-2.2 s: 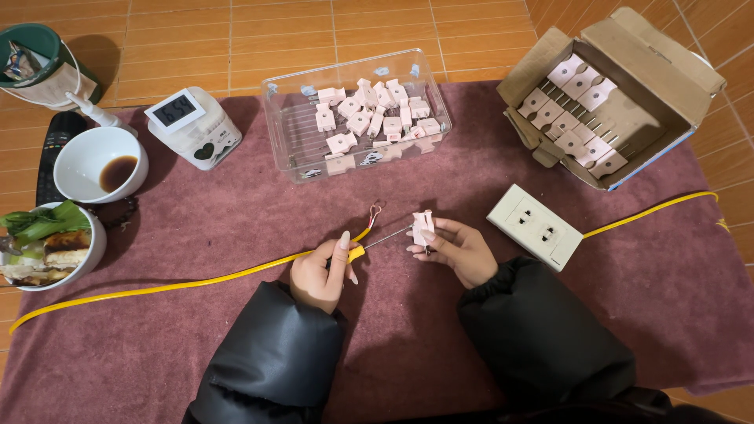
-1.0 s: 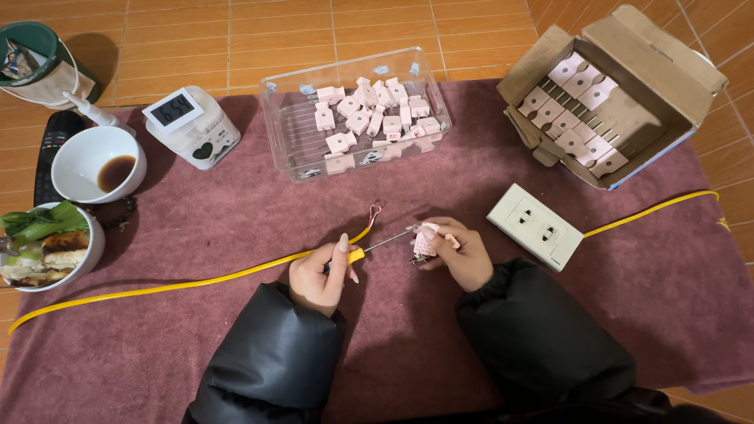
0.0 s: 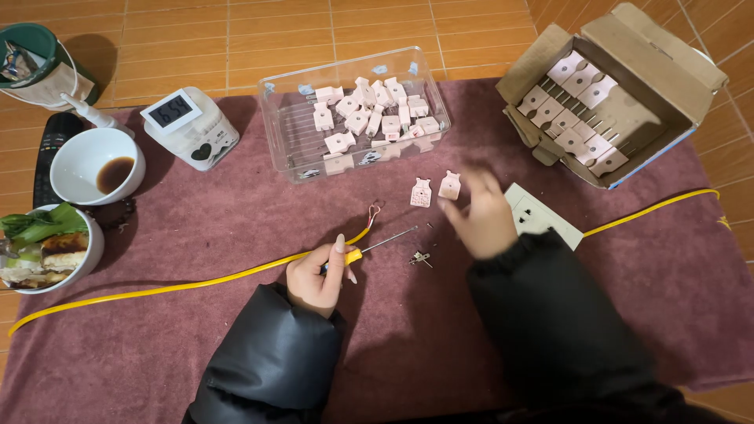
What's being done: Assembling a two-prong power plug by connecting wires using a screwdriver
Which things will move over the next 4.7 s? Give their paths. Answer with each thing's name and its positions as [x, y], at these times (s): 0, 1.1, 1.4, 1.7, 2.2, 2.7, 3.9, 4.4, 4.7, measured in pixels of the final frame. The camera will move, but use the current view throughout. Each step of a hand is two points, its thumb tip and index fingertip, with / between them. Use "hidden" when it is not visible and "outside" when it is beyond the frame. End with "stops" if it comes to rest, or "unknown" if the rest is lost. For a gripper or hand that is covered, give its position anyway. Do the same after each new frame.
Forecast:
metal plug prong: [421, 258] [415, 267] [417, 253] [412, 258] [411, 257] [410, 249] [429, 231] stops
left hand: [340, 243]/[356, 255] [346, 246]/[361, 257] [346, 246]/[361, 256] [347, 246]/[362, 258] [347, 247]/[362, 259] [346, 247]/[362, 259] [367, 260]/[371, 253] [367, 266]/[378, 257] [367, 261]/[369, 237]
right hand: [440, 207]/[457, 180] [417, 272]/[410, 261] [417, 257]/[410, 246] [418, 256]/[405, 249] [418, 259]/[416, 256] [418, 253]/[415, 251] [434, 232]/[432, 225] stops

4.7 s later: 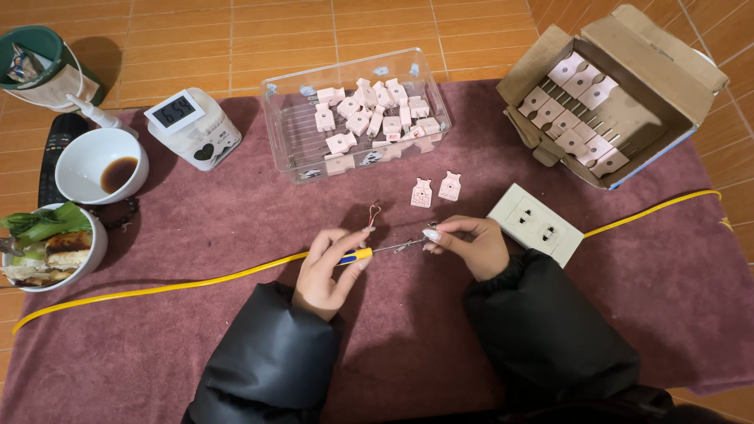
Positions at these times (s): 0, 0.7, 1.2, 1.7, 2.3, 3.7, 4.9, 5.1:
metal plug prong: [429, 231] [427, 232] [423, 238] [410, 245] [418, 221] stops
metal plug prong: [401, 247] [401, 247] [401, 247] [401, 247] [401, 247] [391, 233] stops
left hand: [367, 260]/[369, 236] [365, 259]/[370, 244] [347, 246]/[361, 245] [337, 243]/[348, 231] [338, 243]/[349, 232] [343, 249]/[358, 244] [346, 248]/[360, 250] [347, 249]/[360, 252]
right hand: [432, 236]/[432, 229] [432, 236]/[433, 229] [428, 237]/[428, 230] [411, 253]/[415, 249] [427, 239]/[428, 220] [393, 278]/[388, 252] [393, 291]/[378, 256] [391, 298]/[381, 281]

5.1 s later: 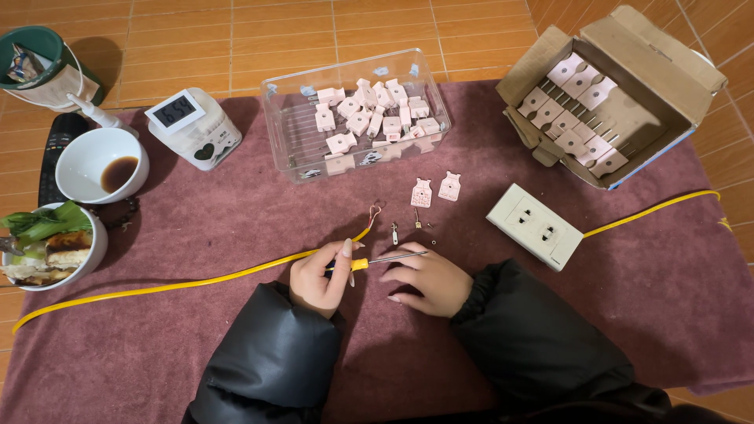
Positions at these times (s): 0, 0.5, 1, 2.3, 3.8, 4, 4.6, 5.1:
metal plug prong: [395, 233] [395, 233] [395, 231] [413, 251] [427, 230] [427, 230] [425, 234] [425, 239]
left hand: [347, 247]/[360, 250] [348, 247]/[361, 251] [346, 247]/[360, 249] [347, 247]/[360, 251] [366, 255]/[366, 250] [367, 256]/[368, 251] [368, 261]/[373, 255] [361, 252]/[365, 244]
right hand: [392, 297]/[381, 280] [403, 270]/[405, 254] [397, 279]/[388, 237] [408, 261]/[401, 246] [433, 230]/[433, 225] [434, 232]/[433, 224] [432, 236]/[431, 227] [426, 239]/[427, 230]

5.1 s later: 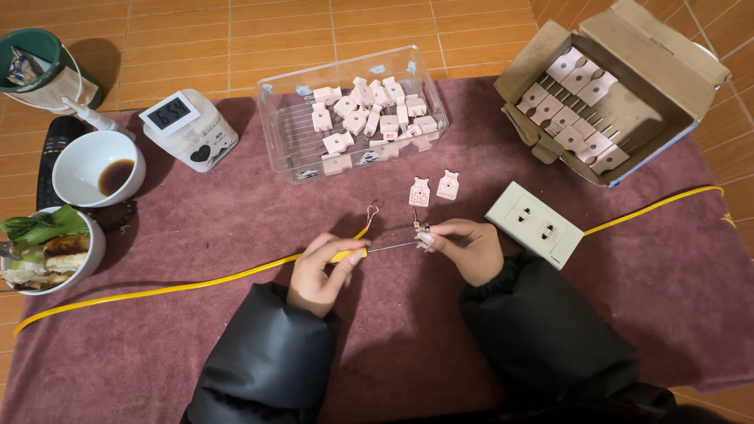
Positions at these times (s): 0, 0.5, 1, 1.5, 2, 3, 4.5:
yellow-handled screwdriver: [364, 252] [359, 257] [369, 264] [374, 289] [374, 289] [374, 289] [350, 261]
yellow electrical cable: [201, 284] [201, 284] [201, 284] [203, 288] [216, 302] stops
metal plug prong: [423, 239] [420, 242] [437, 219] [435, 219] [418, 231] [419, 238] [411, 240]
left hand: [358, 253]/[363, 245] [360, 252]/[360, 240] [373, 270]/[368, 258] [334, 255]/[341, 241] [375, 276]/[379, 268] [373, 277]/[383, 262] [339, 255]/[345, 265]
right hand: [424, 239]/[426, 230] [423, 240]/[423, 232] [440, 219]/[443, 210] [439, 220]/[442, 212] [429, 229]/[429, 225] [429, 238]/[426, 233] [416, 241]/[417, 237]

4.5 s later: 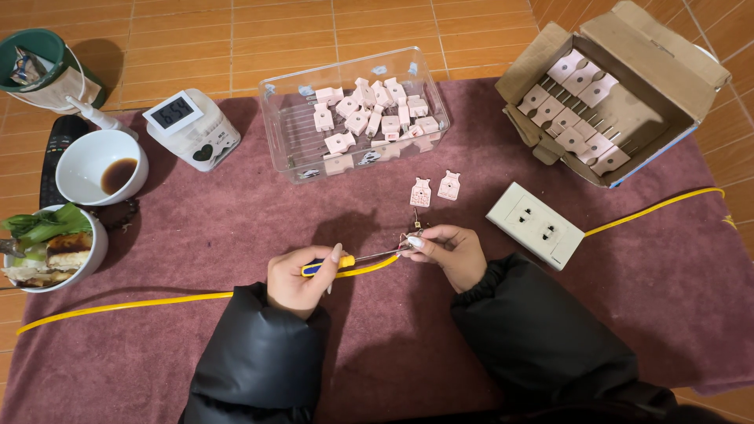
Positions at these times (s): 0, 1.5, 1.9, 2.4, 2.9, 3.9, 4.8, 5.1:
yellow-handled screwdriver: [351, 260] [355, 257] [342, 261] [349, 272] [350, 273] [351, 276] [354, 286] [354, 285]
pink plug shell half: [421, 193] [421, 193] [421, 193] [420, 192] [407, 224] stops
metal plug prong: [417, 219] [417, 219] [417, 219] [417, 219] [414, 232] [409, 256] [419, 248] [417, 252]
left hand: [340, 254]/[345, 265] [337, 268]/[357, 260] [349, 266]/[355, 248] [357, 273]/[351, 266] [358, 273]/[352, 266] [358, 275]/[352, 269] [359, 287]/[359, 278] [359, 287]/[359, 279]
right hand: [416, 242]/[418, 237] [422, 247]/[420, 242] [423, 242]/[421, 238] [415, 237]/[416, 219] [418, 248]/[414, 244] [416, 261]/[413, 239] [425, 240]/[421, 229] [423, 244]/[420, 237]

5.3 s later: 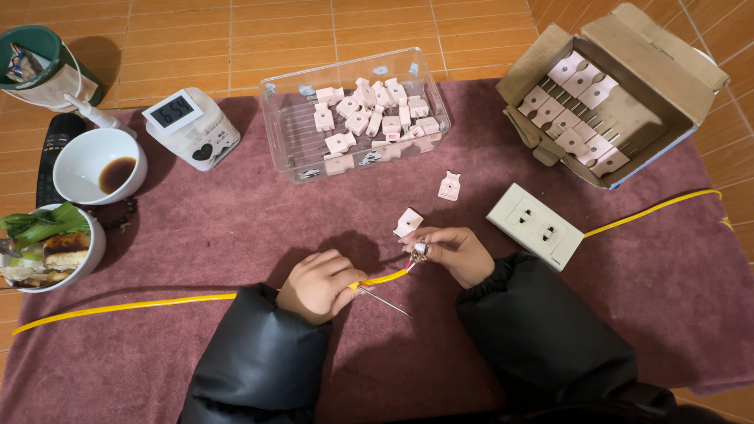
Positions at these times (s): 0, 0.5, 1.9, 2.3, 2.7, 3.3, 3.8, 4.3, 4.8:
yellow-handled screwdriver: [356, 285] [357, 291] [353, 267] [353, 268] [354, 261] [356, 260] [357, 256] [348, 258] [357, 258]
metal plug prong: [418, 254] [420, 261] [419, 250] [417, 248] [416, 246] [419, 246] [418, 245] [416, 242] [417, 231]
metal plug prong: [424, 250] [424, 258] [426, 249] [424, 250] [423, 249] [425, 250] [423, 249] [420, 246] [411, 231]
left hand: [361, 288]/[361, 280] [363, 294]/[362, 284] [347, 271]/[352, 265] [342, 261]/[345, 284] [345, 264]/[354, 244] [345, 262]/[355, 244] [346, 267]/[359, 259] [363, 273]/[356, 253] [367, 278]/[365, 269]
right hand: [423, 247]/[422, 242] [420, 254]/[417, 247] [426, 242]/[424, 232] [421, 242]/[421, 233] [421, 241]/[422, 233] [422, 240]/[423, 232] [421, 238]/[421, 230] [420, 239]/[418, 230] [405, 252]/[390, 227]

